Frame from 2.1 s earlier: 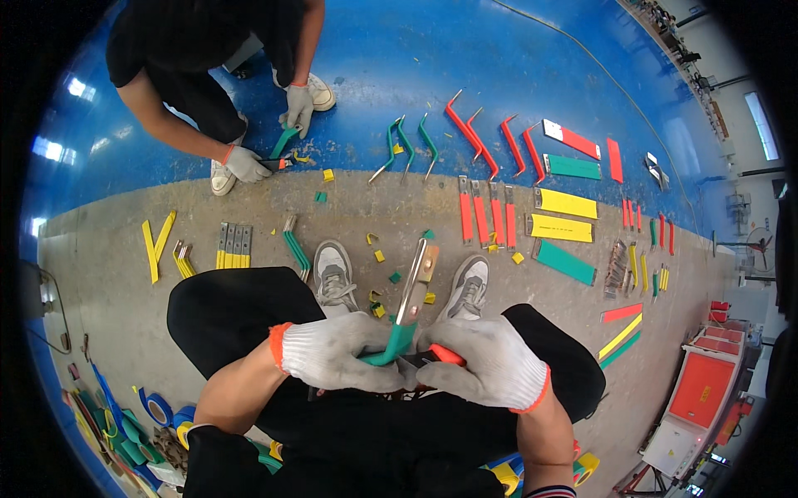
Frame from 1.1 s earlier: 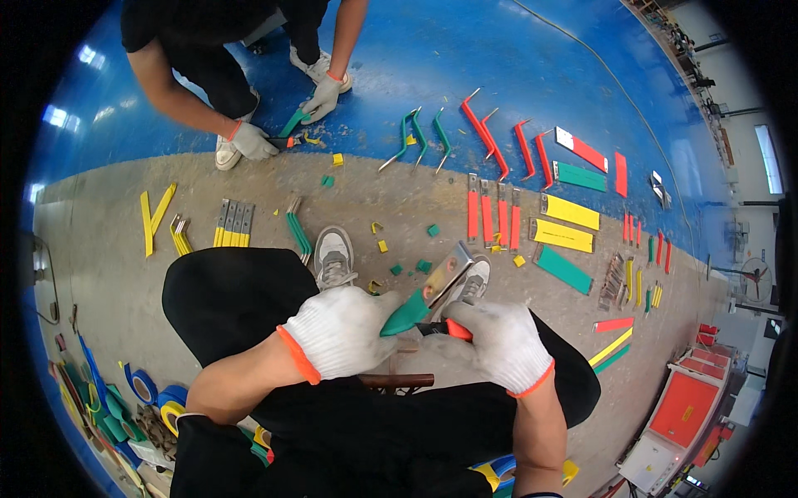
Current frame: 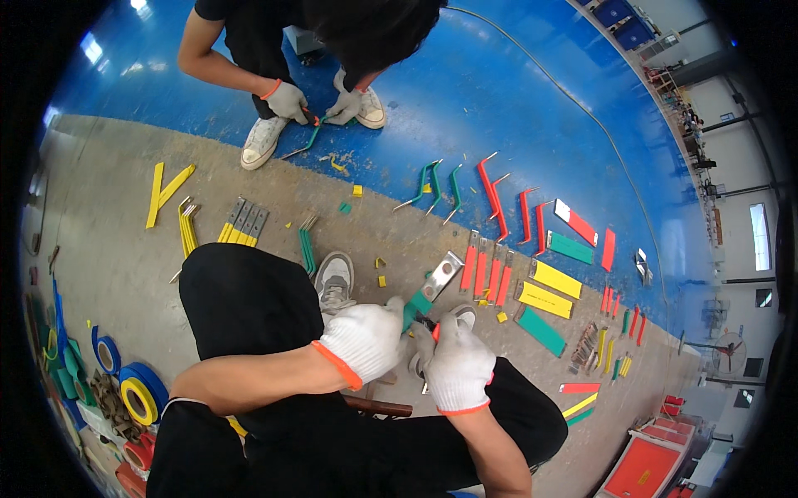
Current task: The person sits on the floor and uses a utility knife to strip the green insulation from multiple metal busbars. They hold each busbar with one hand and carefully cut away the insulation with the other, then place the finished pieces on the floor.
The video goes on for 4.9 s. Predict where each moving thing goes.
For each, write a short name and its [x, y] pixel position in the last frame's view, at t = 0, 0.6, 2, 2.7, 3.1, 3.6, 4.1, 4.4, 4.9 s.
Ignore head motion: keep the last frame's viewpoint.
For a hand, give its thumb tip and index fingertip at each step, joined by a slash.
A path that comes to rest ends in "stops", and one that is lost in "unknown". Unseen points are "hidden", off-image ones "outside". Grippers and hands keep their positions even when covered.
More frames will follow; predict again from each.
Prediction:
bent green-sleeved metal busbar: [413, 311] [406, 324] [421, 349] [420, 337] [431, 328] [437, 328] [446, 330] [444, 338] [433, 339]
orange and black utility knife: [435, 330] [437, 332] [446, 341] [443, 345] [452, 359] [488, 353] [510, 356] [521, 346] [468, 365]
left hand: [403, 337]/[387, 321] [405, 346]/[391, 330] [421, 371]/[403, 355] [426, 351]/[415, 335] [432, 339]/[433, 322] [445, 346]/[428, 325] [457, 353]/[451, 355] [439, 352]/[433, 342] [425, 350]/[424, 330]
right hand: [417, 331]/[443, 334] [419, 337]/[449, 333] [429, 343]/[444, 339] [432, 339]/[445, 338] [442, 343]/[452, 339] [478, 331]/[472, 344] [493, 337]/[490, 345] [492, 334]/[501, 321] [463, 353]/[455, 324]

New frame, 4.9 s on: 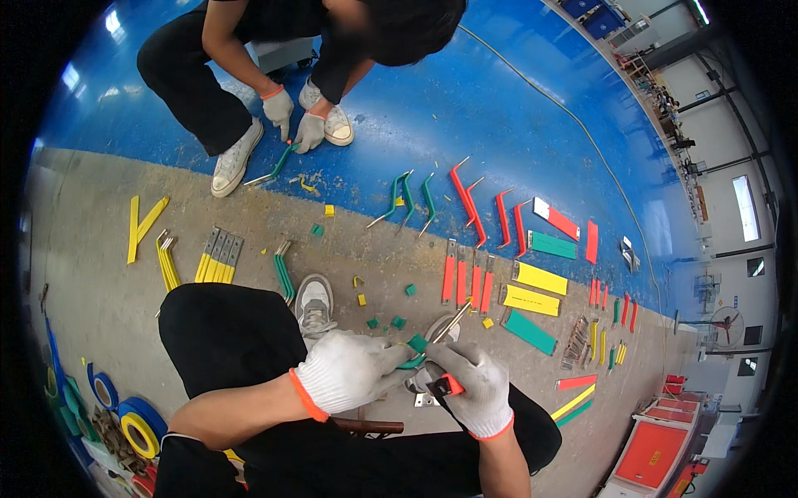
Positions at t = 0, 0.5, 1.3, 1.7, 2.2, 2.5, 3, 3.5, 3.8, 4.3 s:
bent green-sleeved metal busbar: [410, 362] [406, 365] [415, 373] [418, 355] [413, 362] [415, 364] [414, 360] [424, 336] [415, 351] [404, 357]
orange and black utility knife: [448, 386] [444, 377] [468, 389] [476, 365] [444, 370] [447, 372] [448, 373] [446, 357] [449, 359] [438, 361]
left hand: [404, 374]/[401, 354] [395, 377]/[392, 359] [416, 391]/[412, 375] [411, 369]/[407, 355] [409, 375]/[406, 355] [410, 379]/[409, 358] [399, 369]/[402, 351] [394, 353]/[404, 333] [402, 363]/[406, 340] [401, 372]/[396, 353]
right hand: [443, 373]/[430, 347] [434, 370]/[430, 355] [442, 372]/[451, 367] [448, 362]/[460, 348] [424, 379]/[441, 363] [426, 381]/[441, 366] [433, 374]/[444, 368] [421, 359]/[443, 357] [429, 359]/[449, 348] [417, 359]/[428, 345]

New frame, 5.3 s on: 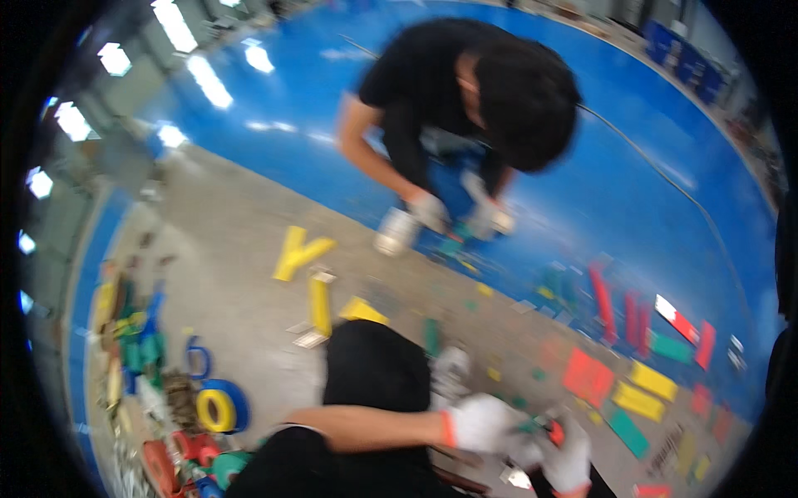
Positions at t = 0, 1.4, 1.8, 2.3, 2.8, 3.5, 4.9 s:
bent green-sleeved metal busbar: [529, 427] [514, 424] [512, 412] [507, 405] [503, 412] [499, 398] [516, 410]
orange and black utility knife: [555, 432] [537, 447] [549, 437] [532, 429] [528, 434] [534, 432] [555, 432]
left hand: [512, 440]/[518, 425] [525, 420]/[511, 432] [520, 416]/[507, 420] [512, 415]/[500, 414] [506, 421]/[488, 420] [498, 408]/[486, 412] [522, 412]/[515, 426]
right hand: [529, 436]/[544, 418] [534, 442]/[544, 427] [531, 429]/[544, 423] [523, 433]/[530, 430] [515, 437]/[528, 436] [522, 432]/[535, 441] [537, 413]/[544, 416]

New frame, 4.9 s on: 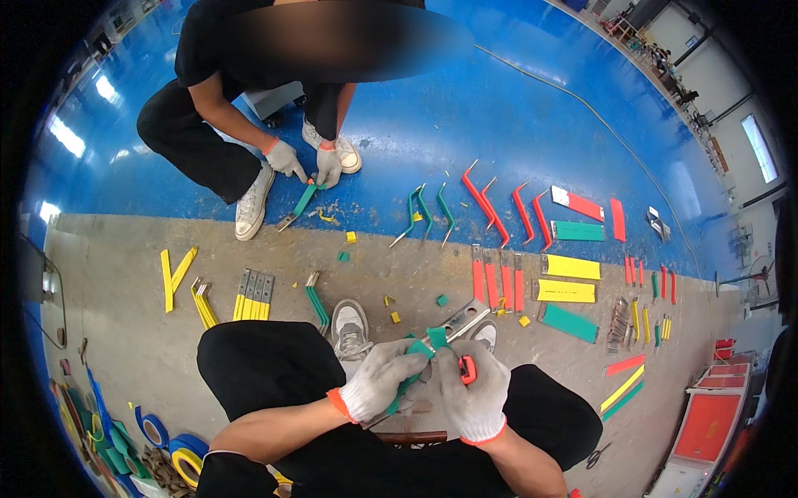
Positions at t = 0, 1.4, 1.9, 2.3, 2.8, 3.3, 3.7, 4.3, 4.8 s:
bent green-sleeved metal busbar: [414, 357] [402, 354] [405, 352] [407, 350] [416, 343] [388, 367] [372, 346] [364, 325] [368, 314]
orange and black utility knife: [468, 369] [448, 359] [446, 363] [461, 361] [464, 357] [555, 318] [496, 347] [476, 423] [458, 488]
small green insulation scrap: [436, 336] [429, 331] [424, 339] [428, 338] [436, 328] [537, 283] hidden hidden hidden
left hand: [420, 359]/[422, 374] [401, 339]/[417, 367] [413, 361]/[419, 358] [413, 360]/[418, 362] [419, 354]/[423, 363] [400, 360]/[402, 376] [376, 314]/[383, 343] [389, 322]/[384, 337] [385, 312]/[387, 327]
right hand: [437, 355]/[447, 355] [427, 361]/[446, 358] [424, 366]/[437, 360] [430, 359]/[442, 351] [440, 346]/[447, 346] [538, 295]/[536, 313] [477, 350]/[497, 353] [323, 446]/[333, 430] [189, 490]/[197, 474]

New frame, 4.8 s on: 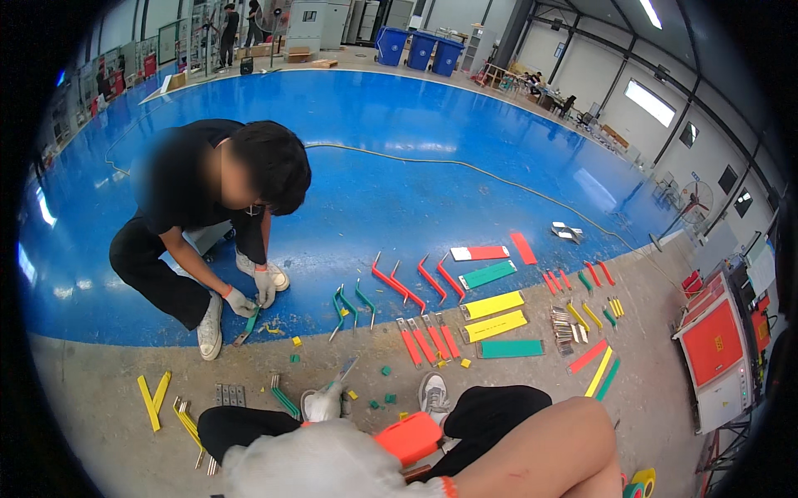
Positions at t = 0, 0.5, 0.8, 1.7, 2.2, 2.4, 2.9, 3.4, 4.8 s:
bent green-sleeved metal busbar: [330, 387] [333, 397] [317, 393] [323, 381] [324, 384] [336, 385] [174, 424] [289, 468] [286, 411]
orange and black utility knife: [407, 439] [357, 462] [437, 441] [450, 344] [431, 383] [433, 379] [483, 328] [562, 353] [549, 361]
left hand: [343, 383]/[349, 394] [333, 386]/[335, 398] [309, 380]/[312, 393] [313, 365]/[327, 372] [321, 372]/[330, 371] [338, 376]/[346, 370] [148, 416]/[171, 390] [275, 455]/[284, 459] [293, 421]/[289, 420]
right hand: [219, 479]/[225, 466] [217, 483]/[225, 463] outside/[203, 472] [440, 348]/[457, 350] [424, 389]/[439, 383] [427, 385]/[442, 379] [468, 334]/[482, 336] [538, 344]/[541, 347] [537, 363]/[542, 373]

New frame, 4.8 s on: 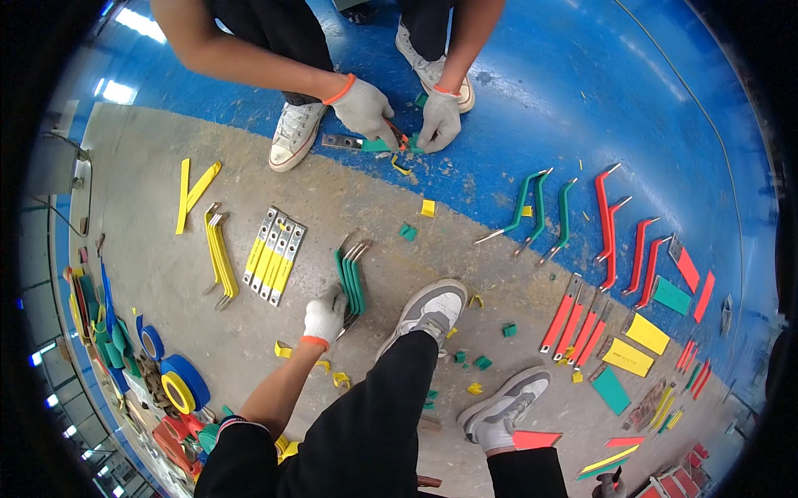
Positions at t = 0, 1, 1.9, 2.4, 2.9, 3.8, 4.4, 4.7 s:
orange and black utility knife: [611, 483] [596, 490] [600, 486] [598, 488] [598, 489] [598, 483] [593, 472] [602, 472]
bent green-sleeved metal busbar: [520, 203] [520, 203] [523, 201] [522, 205] [493, 221] [498, 222] [486, 258] [461, 275]
left hand: [342, 297]/[339, 289] [356, 284]/[328, 265] [486, 256]/[480, 230] [486, 245]/[479, 246] [452, 249]/[444, 245] [490, 238]/[495, 229] [483, 246]/[482, 256] [456, 262]/[461, 277]
right hand: [607, 472]/[596, 481] [597, 472]/[591, 477] [601, 470]/[593, 474] [597, 471]/[591, 475] [597, 470]/[590, 474] [595, 471]/[589, 474] [589, 467]/[582, 468] [596, 465]/[590, 464]

